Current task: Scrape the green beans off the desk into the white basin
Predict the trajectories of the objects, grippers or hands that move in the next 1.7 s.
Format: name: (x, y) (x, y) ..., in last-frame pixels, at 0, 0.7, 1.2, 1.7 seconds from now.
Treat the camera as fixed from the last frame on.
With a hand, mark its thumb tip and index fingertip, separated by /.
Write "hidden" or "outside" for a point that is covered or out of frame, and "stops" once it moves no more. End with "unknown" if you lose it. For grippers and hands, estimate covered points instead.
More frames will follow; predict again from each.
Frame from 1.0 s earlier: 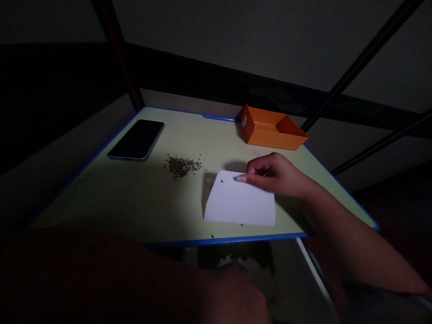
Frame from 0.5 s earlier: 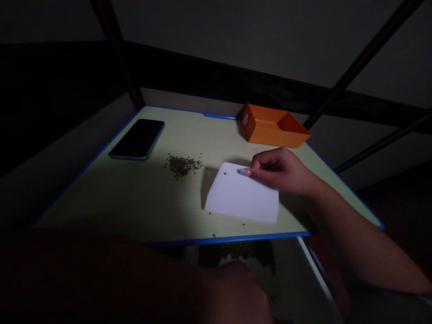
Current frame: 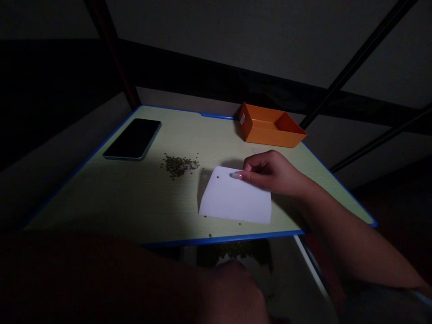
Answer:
white plastic scraper: (236, 196) (238, 209) (241, 208) (242, 204)
right hand: (234, 180)/(253, 184) (234, 190)/(248, 191) (236, 191)/(253, 190) (238, 185)/(256, 188)

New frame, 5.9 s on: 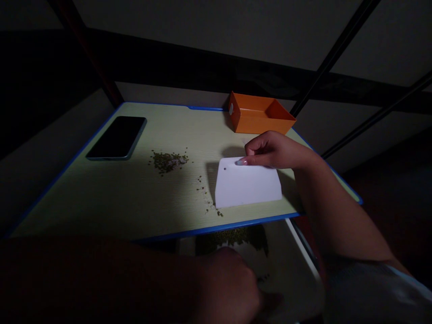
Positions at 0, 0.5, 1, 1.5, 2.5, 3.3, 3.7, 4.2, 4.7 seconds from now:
white plastic scraper: (248, 183) (248, 184) (249, 185) (245, 189) (241, 198) (239, 195) (246, 186) (251, 173) (237, 180)
right hand: (240, 168)/(261, 165) (241, 168)/(262, 165) (241, 169)/(262, 166) (238, 174)/(259, 169) (234, 182)/(255, 174) (237, 181)/(262, 173) (240, 172)/(263, 168) (246, 158)/(267, 157) (233, 165)/(254, 163)

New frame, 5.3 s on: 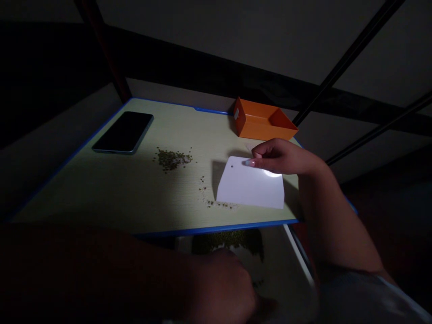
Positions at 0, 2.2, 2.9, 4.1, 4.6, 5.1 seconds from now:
white plastic scraper: (250, 184) (251, 191) (255, 194) (256, 198) (252, 200) (252, 198)
left hand: outside/(269, 314) (245, 323)/(266, 310) outside/(264, 314) outside/(271, 314) outside/(273, 314) outside/(268, 313)
right hand: (247, 170)/(269, 166) (246, 176)/(268, 172) (248, 180)/(268, 175) (246, 181)/(267, 177) stops

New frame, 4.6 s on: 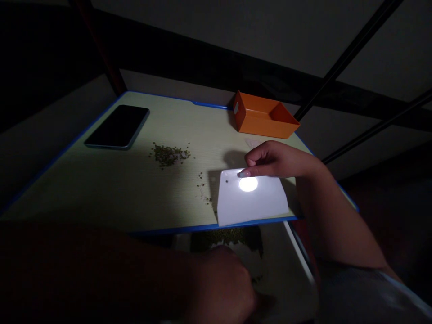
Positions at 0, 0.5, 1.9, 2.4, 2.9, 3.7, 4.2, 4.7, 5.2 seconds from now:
white plastic scraper: (252, 197) (251, 194) (272, 200) (266, 199) (268, 201) (261, 203) (254, 204) (240, 206) (272, 217)
left hand: outside/(272, 311) outside/(266, 310) outside/(255, 306) outside/(270, 303) (261, 323)/(267, 304) outside/(260, 306) outside/(258, 308) outside/(263, 305) outside/(258, 306)
right hand: (243, 179)/(265, 173) (243, 177)/(265, 172) (271, 185)/(290, 189) (264, 180)/(285, 187) (264, 182)/(287, 189) (258, 185)/(280, 190) (250, 184)/(272, 191) (236, 185)/(258, 190) (276, 192)/(296, 208)

